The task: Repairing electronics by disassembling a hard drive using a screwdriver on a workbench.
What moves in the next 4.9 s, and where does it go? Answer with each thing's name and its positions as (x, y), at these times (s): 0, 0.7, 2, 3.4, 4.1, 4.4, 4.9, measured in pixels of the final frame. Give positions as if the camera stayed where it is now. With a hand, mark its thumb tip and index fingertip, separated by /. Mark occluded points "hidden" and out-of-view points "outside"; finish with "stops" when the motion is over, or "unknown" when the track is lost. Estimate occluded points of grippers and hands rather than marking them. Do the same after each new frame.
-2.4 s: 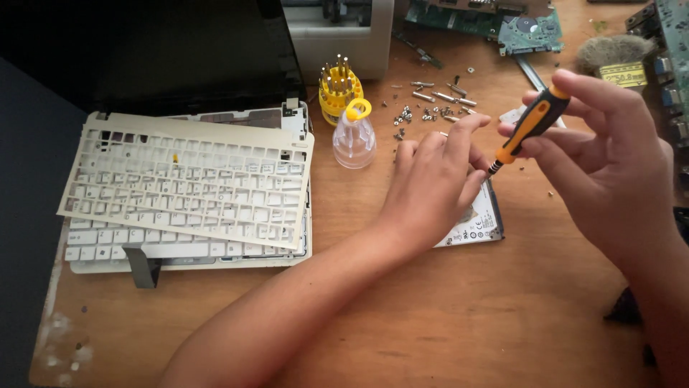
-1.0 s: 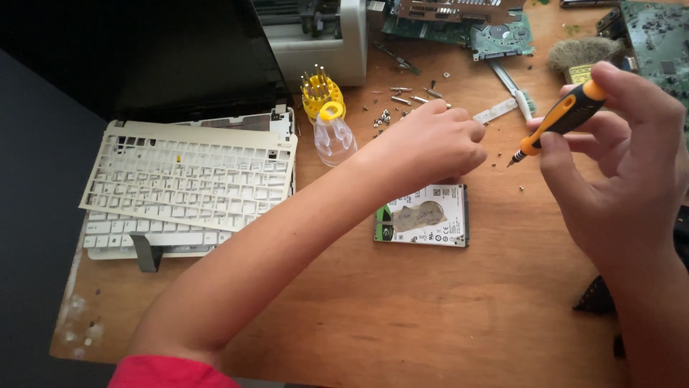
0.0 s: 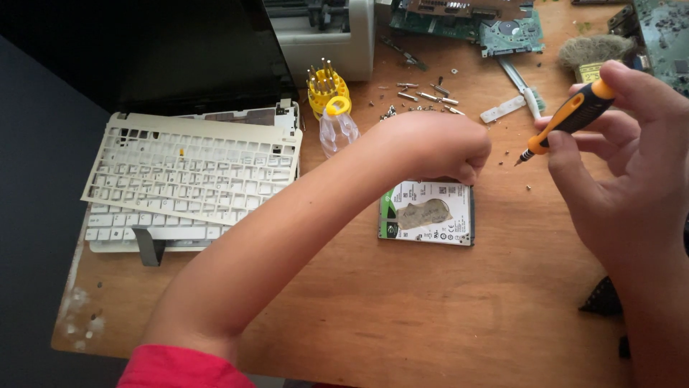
orange and black screwdriver: (572, 114) (563, 116) (528, 125) (517, 124) (507, 137) (506, 140) (536, 178)
left hand: (461, 181)/(445, 168) (462, 182)/(462, 185) (479, 243)/(464, 174) (472, 252)/(461, 177) (471, 252)/(461, 175) (472, 251)/(461, 176) (468, 256)/(461, 179)
right hand: (552, 136)/(608, 75) (547, 135)/(597, 78) (515, 139)/(565, 82) (505, 137)/(549, 79) (488, 162)/(539, 115) (484, 162)/(539, 121) (510, 185)/(506, 179)

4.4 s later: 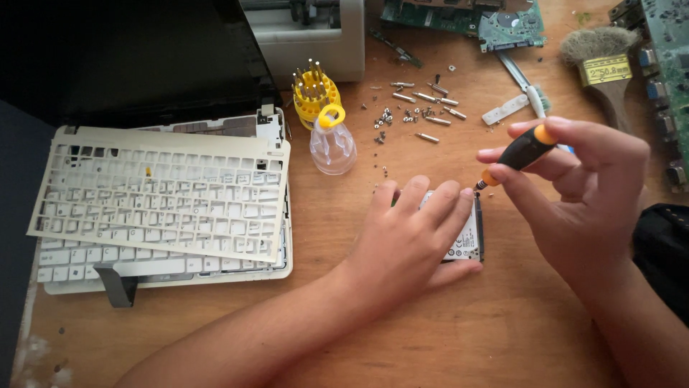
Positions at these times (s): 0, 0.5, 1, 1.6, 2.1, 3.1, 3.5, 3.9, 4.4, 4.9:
orange and black screwdriver: (520, 154) (544, 187) (541, 194) (522, 211) (540, 194) (502, 203) (501, 210) (503, 208) (511, 182) (503, 168)
left hand: (479, 269)/(466, 190) (475, 274)/(466, 193) (480, 208)/(479, 181) (452, 193)/(434, 167) (461, 202)/(441, 174) (468, 269)/(455, 186) stops
right hand: (493, 176)/(561, 135) (516, 195)/(511, 188) (494, 192)/(496, 187) (476, 197)/(481, 193) (497, 190)/(500, 185) (485, 206)/(480, 197) (485, 209)/(477, 199) (485, 210)/(481, 199) (477, 197)/(481, 194) (464, 195)/(478, 201)

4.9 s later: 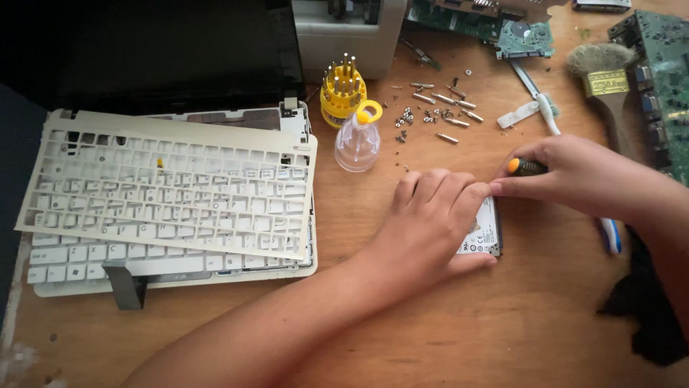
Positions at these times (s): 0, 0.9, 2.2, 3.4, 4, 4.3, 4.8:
orange and black screwdriver: (525, 167) (523, 164) (598, 160) (572, 159) (565, 157) stops
right hand: (488, 193)/(498, 198) (494, 190)/(507, 198) (553, 184)/(633, 134) (528, 190)/(610, 132) (518, 184)/(600, 124) (522, 183)/(611, 124) (519, 183)/(607, 126)

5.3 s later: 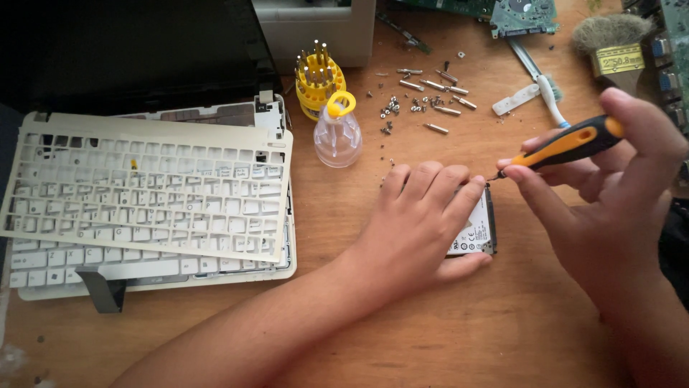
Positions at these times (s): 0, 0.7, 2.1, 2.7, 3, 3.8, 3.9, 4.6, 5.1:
orange and black screwdriver: (562, 147) (559, 147) (549, 148) (553, 146) (554, 147) (554, 146) (553, 147) (554, 145) (548, 137)
left hand: (486, 262)/(479, 175) (487, 262)/(478, 176) (488, 262)/(478, 176) (488, 262)/(478, 177) (488, 262)/(479, 175) (470, 187)/(471, 183) (484, 180)/(472, 179) (484, 181)/(478, 179) (480, 185)/(478, 179)
right hand: (508, 172)/(608, 108) (504, 175)/(604, 109) (502, 176)/(586, 108) (503, 177)/(597, 107) (501, 175)/(598, 110) (501, 176)/(593, 108) (501, 176)/(592, 109) (500, 173)/(593, 105) (542, 146)/(582, 80)

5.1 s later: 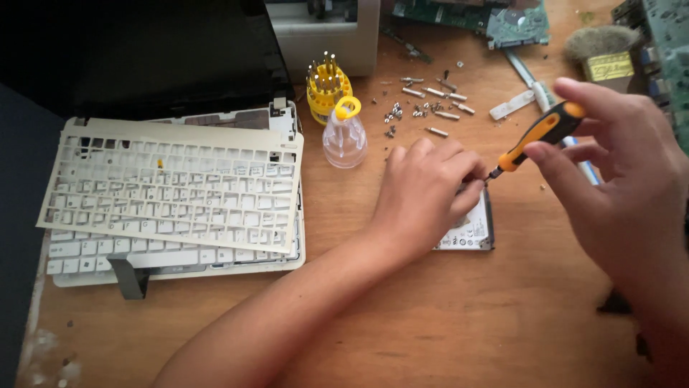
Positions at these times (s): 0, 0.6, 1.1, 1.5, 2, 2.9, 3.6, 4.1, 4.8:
orange and black screwdriver: (539, 137) (527, 141) (533, 138) (560, 137) (556, 138) (553, 138) (532, 140) (593, 123) (625, 121)
left hand: (480, 184)/(478, 178) (479, 183)/(478, 178) (482, 183)/(480, 180) (481, 184)/(481, 180) (481, 184)/(480, 180) (479, 184)/(478, 179) (481, 185)/(478, 182) (486, 186)/(478, 183) (497, 241)/(487, 237)
right hand: (534, 145)/(567, 85) (549, 145)/(549, 101) (510, 177)/(567, 107) (529, 166)/(605, 98) (523, 166)/(601, 101) (519, 165)/(596, 104) (506, 171)/(563, 105) (552, 151)/(641, 81) (590, 139)/(607, 101)

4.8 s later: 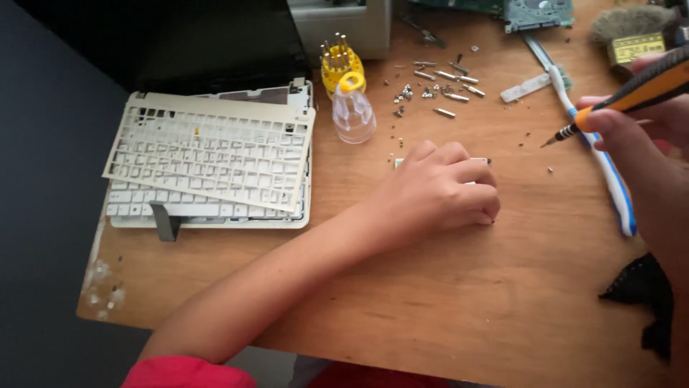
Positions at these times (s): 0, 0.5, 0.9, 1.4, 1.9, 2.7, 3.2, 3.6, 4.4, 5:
orange and black screwdriver: (633, 96) (631, 104) (614, 109) (617, 109) (615, 112) (599, 116) (495, 155) (479, 171) (464, 190) (457, 192)
left hand: (493, 216)/(484, 212) (440, 205)/(434, 206) (433, 204)/(425, 212) (425, 189)/(427, 209) (431, 200)/(421, 221) (431, 206)/(427, 222) (427, 213)/(425, 210) (432, 203)/(420, 208) (421, 198)/(416, 212) (457, 230)/(442, 179)
right hand: (594, 114)/(616, 76) (602, 116)/(639, 67) (594, 121)/(625, 76) (592, 123)/(624, 75) (595, 121)/(627, 75) (574, 129)/(605, 85) (484, 190)/(514, 122) (465, 213)/(497, 135) (476, 211)/(477, 158) (469, 206)/(480, 170)

